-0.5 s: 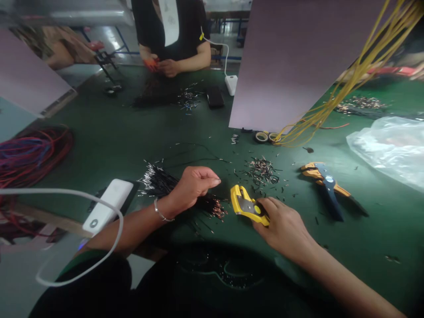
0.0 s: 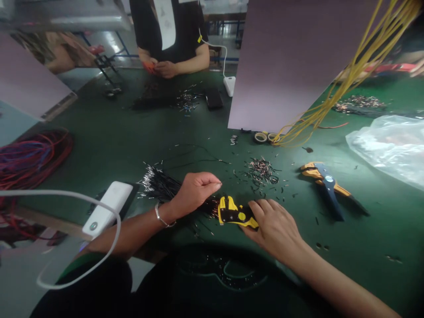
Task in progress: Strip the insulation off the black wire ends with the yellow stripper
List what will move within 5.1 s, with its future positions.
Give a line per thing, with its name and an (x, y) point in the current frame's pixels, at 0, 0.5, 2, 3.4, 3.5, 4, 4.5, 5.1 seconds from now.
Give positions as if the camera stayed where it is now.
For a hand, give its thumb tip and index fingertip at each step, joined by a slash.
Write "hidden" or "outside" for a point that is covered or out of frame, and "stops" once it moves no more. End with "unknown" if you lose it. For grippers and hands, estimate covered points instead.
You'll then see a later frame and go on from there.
yellow and black wire stripper: (241, 216) (241, 219) (243, 215) (242, 218) (242, 218) (270, 197) (269, 190) (268, 192)
single thin black wire: (219, 183) (222, 188) (236, 210) (220, 182) (221, 183) (217, 174) (230, 173) (233, 181)
left hand: (219, 185)/(220, 190) (217, 193)/(225, 193) (227, 215)/(230, 221) (222, 184)/(220, 188) (222, 184)/(221, 188) (219, 175)/(216, 179) (230, 175)/(233, 176) (234, 184)/(236, 186)
right hand: (246, 221)/(249, 208) (246, 225)/(248, 211) (248, 205)/(242, 214) (254, 232)/(250, 210) (259, 232)/(250, 209) (284, 223)/(260, 201) (262, 214)/(253, 190) (256, 214)/(247, 192)

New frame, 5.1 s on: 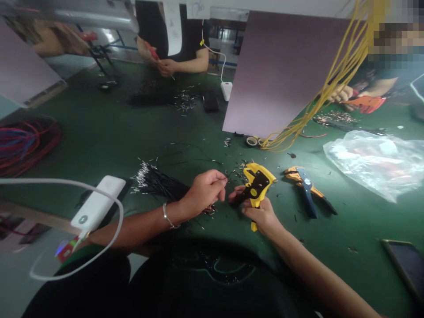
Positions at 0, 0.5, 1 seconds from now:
single thin black wire: (225, 179) (233, 187) (236, 189)
left hand: (226, 182)/(227, 184) (233, 189)/(233, 193) (236, 196)/(240, 195)
right hand: (244, 210)/(237, 190) (242, 207)/(235, 195) (243, 208)/(240, 203)

